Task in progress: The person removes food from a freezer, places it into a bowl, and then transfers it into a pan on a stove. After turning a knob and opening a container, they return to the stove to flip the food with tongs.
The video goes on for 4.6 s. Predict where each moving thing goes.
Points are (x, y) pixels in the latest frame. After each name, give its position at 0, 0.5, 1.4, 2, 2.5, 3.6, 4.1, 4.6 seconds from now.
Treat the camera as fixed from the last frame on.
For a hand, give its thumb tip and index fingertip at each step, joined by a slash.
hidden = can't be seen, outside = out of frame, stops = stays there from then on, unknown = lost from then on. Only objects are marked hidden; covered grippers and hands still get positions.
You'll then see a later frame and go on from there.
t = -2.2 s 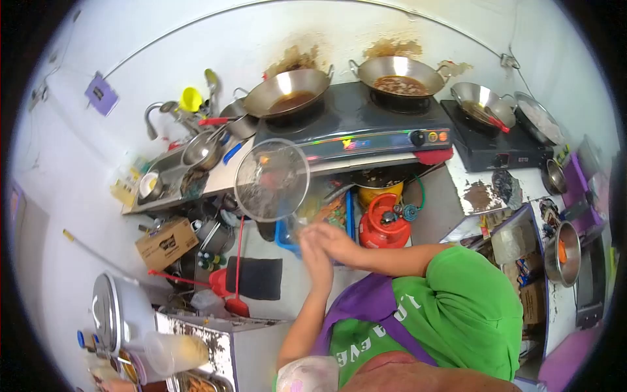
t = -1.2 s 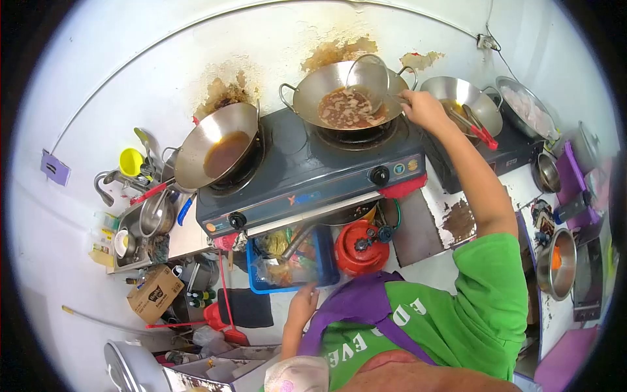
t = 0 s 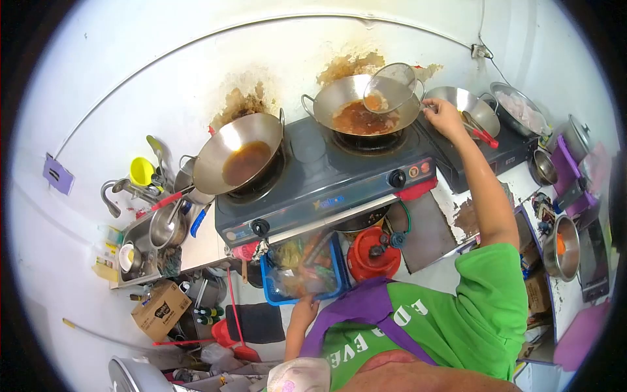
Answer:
wire mesh strainer: (390, 88) (384, 92) (358, 110) (152, 138) (162, 193) (136, 234) hidden hidden
left hand: (318, 302)/(315, 294) (321, 308)/(317, 300) (313, 318)/(309, 310) (290, 337)/(286, 329) (276, 342)/(273, 335) (289, 356)/(285, 350) (340, 372)/(336, 373) (391, 377)/(387, 380)
right hand: (426, 111)/(424, 104) (412, 114)/(411, 106) (403, 122)/(405, 112) (183, 144)/(184, 126) (182, 191)/(184, 189) (181, 302)/(170, 299) (344, 335)/(337, 337) (360, 335)/(354, 338)

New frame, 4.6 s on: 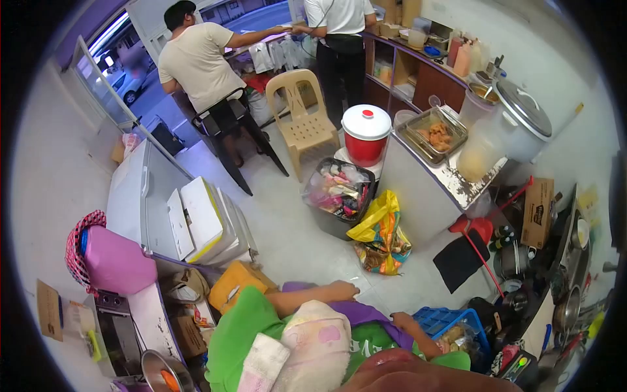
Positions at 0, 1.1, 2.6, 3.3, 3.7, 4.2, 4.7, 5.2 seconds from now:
white chest freezer lid: (127, 198) (127, 198) (127, 198) (119, 193) (97, 192) (94, 209) (98, 216) (98, 192)
sliding glass freezer panel: hidden hidden hidden hidden (130, 205) (130, 205) (129, 203) (124, 191)
left hand: (353, 301)/(354, 294) (258, 244)/(261, 241) (140, 209)/(129, 206) (128, 200)/(121, 196) (94, 193)/(86, 188) (66, 205)/(60, 207) (63, 223)/(59, 226) (72, 216)/(69, 217)
right hand: (388, 324)/(391, 317) (318, 247)/(322, 246) (156, 168)/(158, 170) (135, 173)/(136, 174) (100, 158)/(99, 162) (119, 202)/(119, 206) (131, 222)/(132, 224) (127, 202)/(127, 203)

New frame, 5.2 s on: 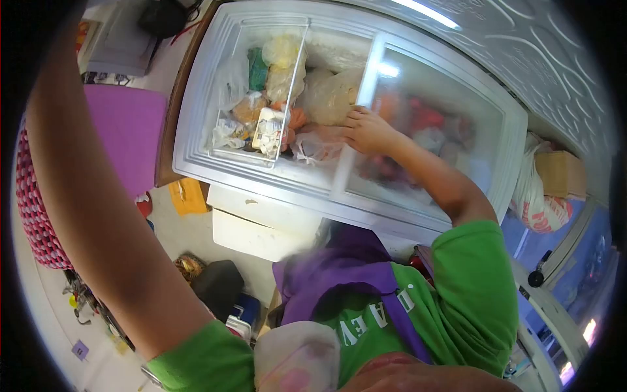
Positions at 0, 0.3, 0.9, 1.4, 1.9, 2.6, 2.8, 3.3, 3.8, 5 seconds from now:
white chest freezer lid: (495, 44) (464, 4) stops
sliding glass freezer panel: (431, 132) (445, 137) (436, 127) stops
translucent plastic bag of orange food: (318, 145) (318, 145) (329, 143) (314, 144) (311, 141) (310, 140) (311, 140) (309, 138) (314, 144) (320, 107)
right hand: (344, 143)/(346, 139) (368, 145)/(368, 138) (331, 154)/(326, 149) (334, 152)/(333, 149) (323, 155)/(324, 147) (293, 146)/(293, 132) (303, 155)/(303, 140) (320, 148)/(319, 132) (309, 163)/(307, 142) (343, 125)/(333, 117)

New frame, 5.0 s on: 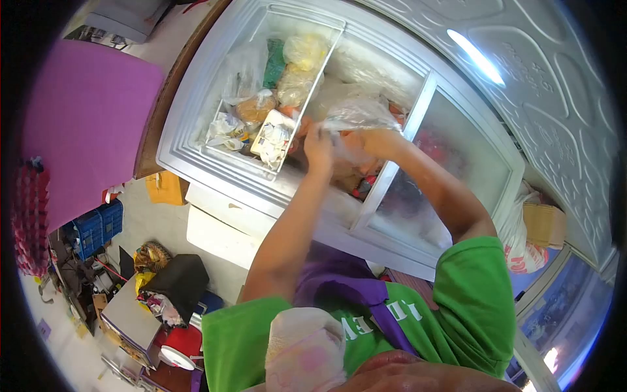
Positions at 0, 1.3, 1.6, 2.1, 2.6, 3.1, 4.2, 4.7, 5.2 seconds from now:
white chest freezer lid: (519, 64) (519, 64) (519, 64) (519, 64) (519, 64) (519, 64) outside (535, 105) (327, 298)
translucent plastic bag of orange food: (351, 132) (331, 145) (336, 142) (334, 144) (316, 159) (316, 162) (317, 156) stops
flat orange piece of food: hidden hidden hidden hidden (334, 149) (355, 139) (128, 66) (207, 267) (185, 334)
left hand: (326, 129)/(326, 124) (338, 141)/(341, 125) (340, 145)/(343, 128) (327, 134)/(330, 121) (306, 132)/(307, 126) (304, 149)/(303, 144) (111, 125)/(134, 83) (190, 288)/(206, 258) (175, 337)/(180, 328)
right hand: (358, 149)/(348, 137) (334, 150)/(328, 140) (333, 153)/(328, 142) (325, 157)/(318, 142) (353, 158)/(352, 136) (379, 148)/(380, 131) unknown

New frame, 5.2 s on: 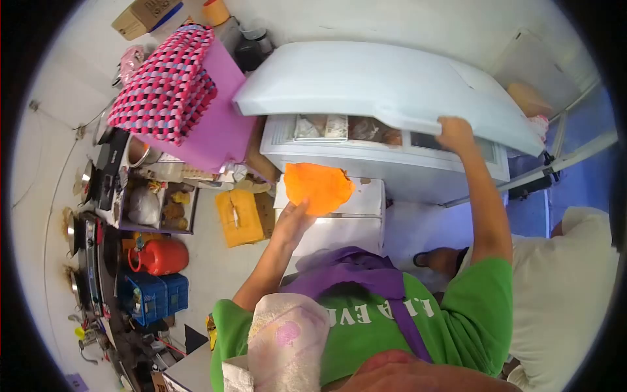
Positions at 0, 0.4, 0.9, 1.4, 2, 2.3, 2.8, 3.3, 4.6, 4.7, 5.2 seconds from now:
white chest freezer lid: (387, 86) (375, 110) (323, 137) stops
flat orange piece of food: (317, 188) (290, 211) (204, 255) (161, 296) (129, 296) (92, 302) (69, 298) (79, 291) stops
left hand: (307, 197)/(312, 190) (283, 225)/(285, 217) (197, 269)/(203, 262) (161, 305)/(163, 300) (128, 303)/(131, 300) (93, 308)/(95, 307) (70, 304)/(71, 303) (77, 295)/(78, 295) (90, 298)/(93, 303) (92, 300)/(96, 303) (91, 299)/(89, 303)
right hand: (440, 135)/(442, 126) (414, 174)/(415, 165) (356, 197)/(360, 183) (111, 147)/(118, 127) (179, 239)/(180, 239) (156, 253)/(158, 252) (144, 263)/(146, 259) (129, 266)/(130, 262) (131, 264)/(133, 263) (134, 263)/(136, 262) (130, 267)/(131, 266)

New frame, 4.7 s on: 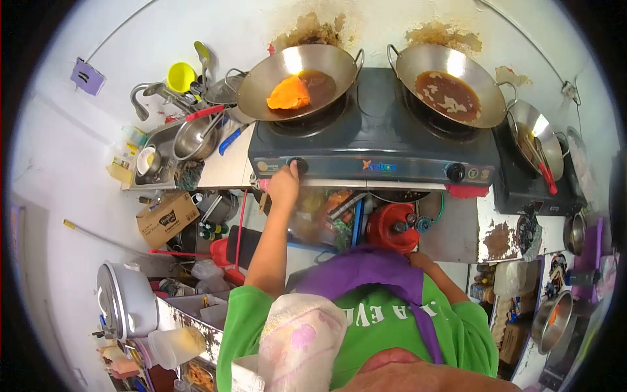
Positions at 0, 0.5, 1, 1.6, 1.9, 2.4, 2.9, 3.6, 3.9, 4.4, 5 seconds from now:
left hand: (294, 163)/(289, 174) (303, 175)/(284, 166) (313, 191)/(314, 199) (395, 305)/(403, 296) (427, 330)/(433, 320) (504, 345)/(508, 339) (578, 342)/(579, 341) unknown
right hand: (408, 264)/(406, 258) (406, 273)/(403, 263) (399, 302)/(401, 302) (394, 316)/(396, 315) (455, 338)/(447, 333) (518, 389)/(518, 382) unknown

